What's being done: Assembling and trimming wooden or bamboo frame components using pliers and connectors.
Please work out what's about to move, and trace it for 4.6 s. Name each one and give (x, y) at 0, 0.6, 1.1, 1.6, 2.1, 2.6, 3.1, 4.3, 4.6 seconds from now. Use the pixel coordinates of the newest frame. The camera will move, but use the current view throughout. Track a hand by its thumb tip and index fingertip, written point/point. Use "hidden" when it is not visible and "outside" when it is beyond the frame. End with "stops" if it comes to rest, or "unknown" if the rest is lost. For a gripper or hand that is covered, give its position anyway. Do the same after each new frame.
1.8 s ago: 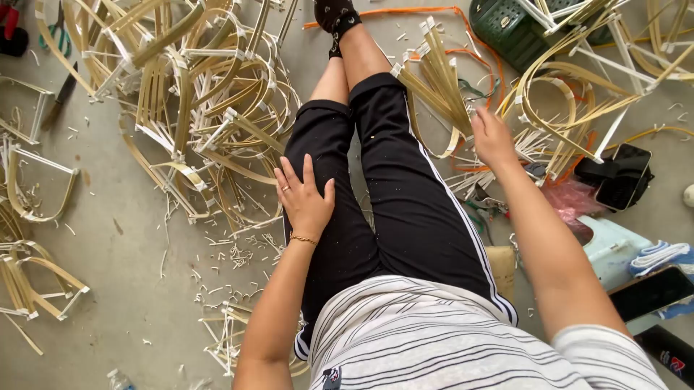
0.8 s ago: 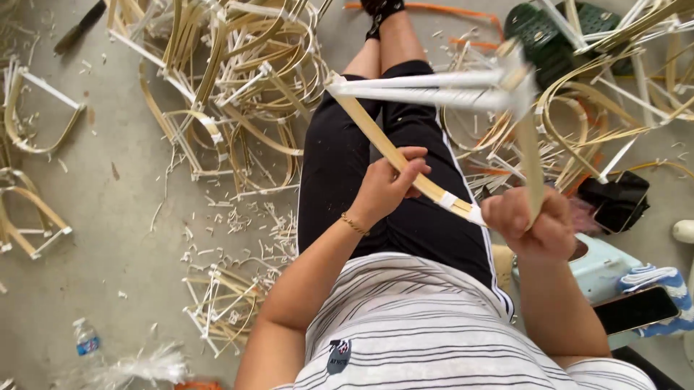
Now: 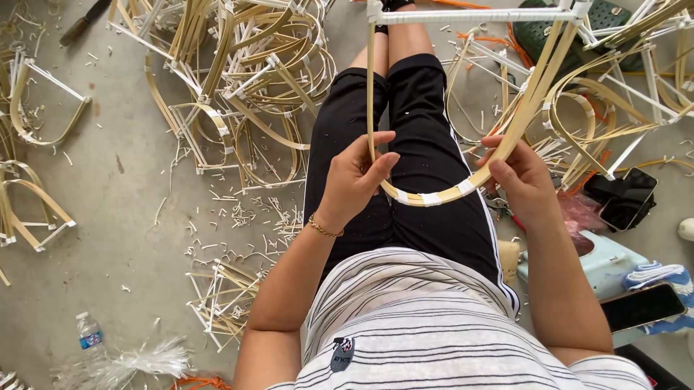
U-shaped bamboo frame with white crossbars: (455, 103) (426, 159) (429, 173) (346, 93) hidden hidden hidden hidden hidden
U-shaped bamboo frame with white crossbars: (486, 89) (486, 89) (486, 89) (486, 89) (477, 97) (452, 120) (403, 149) (447, 153) (328, 81)
left hand: (395, 156)/(394, 137) (364, 147)/(353, 119) (353, 139)/(362, 126) (293, 121)/(301, 112) (346, 160)/(319, 133) (394, 138)/(385, 120) (370, 141)/(372, 121) (363, 113)/(353, 86) (264, 72)/(261, 76)
right hand: (494, 162)/(486, 144) (479, 174)/(472, 161) (476, 222)/(482, 195) (529, 143)/(545, 105) (451, 155)/(454, 140) (449, 197)/(451, 188) (475, 225)/(501, 158) (481, 186)/(488, 154) (504, 147)/(516, 114)

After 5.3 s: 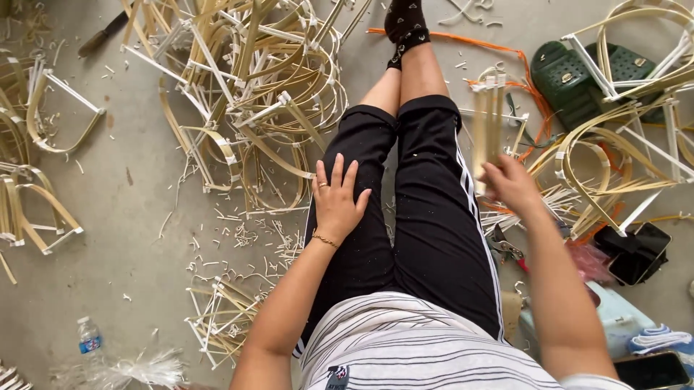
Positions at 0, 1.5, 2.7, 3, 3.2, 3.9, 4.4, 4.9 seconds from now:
U-shaped bamboo frame with white crossbars: (490, 125) (506, 231) (399, 239) (305, 244) (308, 248) (349, 252) (325, 265) (360, 322)
red-handled cutting pliers: (529, 259) (529, 259) (529, 259) (529, 259) (529, 259) (530, 248) (483, 227) (485, 263)
left hand: (367, 190)/(353, 162) (407, 258)/(409, 237) (338, 171)/(343, 166) (324, 157)/(337, 157) (361, 186)/(364, 198) (394, 194)/(394, 208) (369, 195)/(376, 207) (405, 241)/(415, 238)
right hand: (485, 165)/(485, 170) (546, 205)/(512, 188) (443, 275)/(447, 246) (546, 225)/(553, 207) (512, 264)/(529, 252) (523, 267)/(530, 263) (495, 259)/(491, 241) (486, 296)/(484, 278)

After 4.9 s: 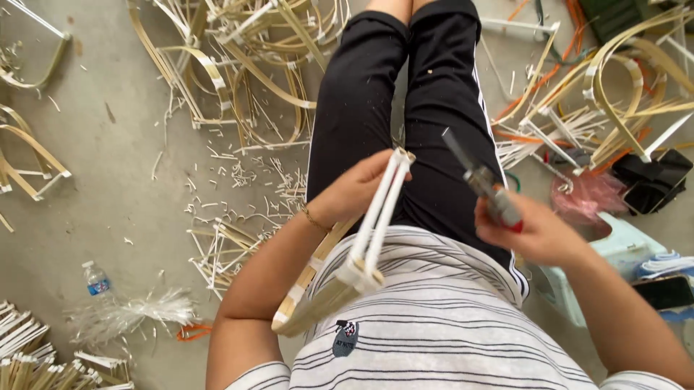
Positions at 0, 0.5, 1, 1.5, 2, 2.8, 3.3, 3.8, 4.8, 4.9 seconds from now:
U-shaped bamboo frame with white crossbars: (342, 251) (346, 269) (351, 265) (357, 270) (352, 245) hidden hidden hidden hidden hidden
U-shaped bamboo frame with white crossbars: (518, 65) (518, 65) (518, 65) (518, 65) (518, 65) (518, 65) (546, 59) (447, 69) (504, 138) (509, 140)
red-handled cutting pliers: (486, 188) (450, 216) (477, 189) (453, 207) (454, 174) (490, 168) (500, 194) stops
left hand: (398, 170)/(409, 167) (406, 178)/(410, 189) (402, 179)/(411, 182) (401, 176)/(416, 175) (406, 171)/(416, 174) (375, 134)/(349, 95) (370, 134)/(347, 97) (375, 105)/(377, 81) (472, 188)/(484, 191) (461, 173)/(476, 171)
right hand: (482, 231)/(483, 213) (461, 234)/(468, 235) (463, 238)/(458, 216) (458, 247)/(446, 186) (450, 212)/(449, 194) (485, 178)/(500, 158) (521, 112)/(518, 109) (475, 204)/(481, 188) (558, 99)/(516, 98) (558, 111)/(525, 110)

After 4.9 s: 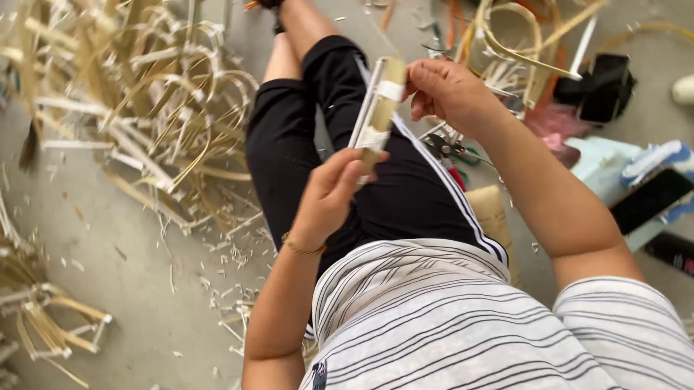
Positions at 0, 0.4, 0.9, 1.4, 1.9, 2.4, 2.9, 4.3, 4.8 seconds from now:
U-shaped bamboo frame with white crossbars: (377, 117) (309, 115) (289, 118) (270, 127) (292, 152) (300, 174) (296, 178) (328, 142) (343, 141)
green-handled scissors: (461, 152) (461, 152) (457, 165) (459, 161) (412, 208) (344, 245) (342, 249) (459, 147) (459, 147)
long white binding strip: hidden (392, 44) (392, 44) (392, 44) (392, 44) (392, 44) (392, 44) (392, 44) (423, 7)
left hand: (358, 163)/(376, 154) (275, 140)/(292, 119) (257, 143)/(268, 126) (245, 157)/(253, 138) (280, 147)/(305, 120) (295, 174)/(317, 137) (288, 179)/(307, 141) (293, 159)/(296, 133) (309, 192)/(314, 185)
right hand: (423, 67)/(402, 78) (472, 174)/(477, 159) (458, 176)/(462, 168) (470, 169)/(472, 164) (440, 201)/(419, 195) (402, 209)/(374, 233) (382, 222)/(380, 236) (434, 108)/(441, 101) (429, 37)/(424, 32)

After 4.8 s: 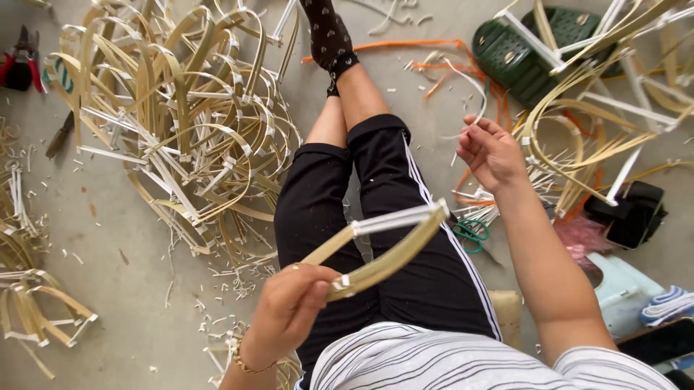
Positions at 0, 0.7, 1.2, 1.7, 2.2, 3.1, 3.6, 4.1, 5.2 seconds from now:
U-shaped bamboo frame with white crossbars: (374, 251) (384, 340) (361, 337) (380, 337) (377, 305) (374, 303) (368, 310) (366, 310) (374, 301)
long white binding strip: (475, 92) (444, 205) (435, 200) (425, 195) (441, 176) outside (450, 383) outside (455, 341)
left hand: (326, 287)/(332, 280) (327, 310)/(334, 310) (322, 325)/(326, 293) (361, 331)/(360, 322) (354, 290)/(358, 298) (342, 296)/(352, 272) (358, 319)/(363, 290) (354, 310)/(358, 286) (362, 301)/(373, 283)
right hand: (476, 127)/(471, 120) (611, 153)/(591, 142) (603, 167)/(584, 170) (416, 264)/(413, 261) (426, 267)/(432, 264) (381, 359)/(376, 358) (373, 303)/(372, 320) (375, 313)/(380, 338) (380, 308)/(368, 321)

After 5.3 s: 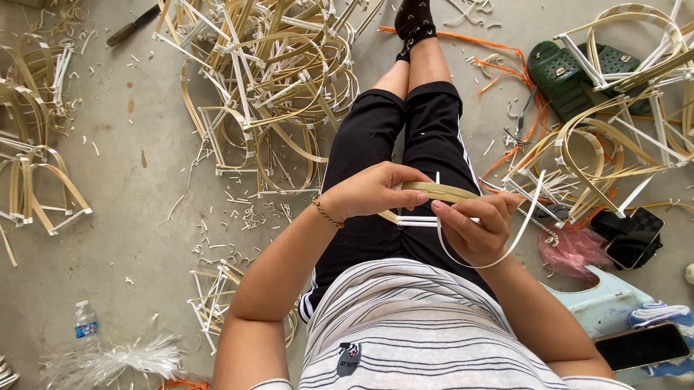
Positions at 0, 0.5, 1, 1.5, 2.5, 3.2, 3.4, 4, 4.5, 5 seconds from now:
U-shaped bamboo frame with white crossbars: (436, 200) (435, 201) (438, 199) (437, 202) (457, 214) (455, 215) (449, 213) (441, 205) (455, 217) (432, 219)
long white binding strip: (493, 264) (496, 259) (515, 266) (498, 260) (506, 133) (403, 132) (419, 145) (450, 260) (450, 119) (427, 240)
left hand: (426, 199)/(436, 193) (424, 198)/(437, 179) (429, 198)/(427, 173) (424, 198)/(433, 176) (425, 208)/(437, 194) (424, 213)/(429, 192) (417, 207)/(419, 195) (428, 200)/(432, 185) (430, 226)/(431, 201) (415, 231)/(414, 224)
right hand: (437, 209)/(435, 205) (434, 206)/(432, 202) (445, 212)/(446, 209) (433, 208)/(435, 211) (436, 162)/(438, 175) (417, 189)/(419, 201) (426, 177)/(434, 188) (432, 244)/(439, 238) (430, 166)/(435, 183) (439, 214)/(432, 223)

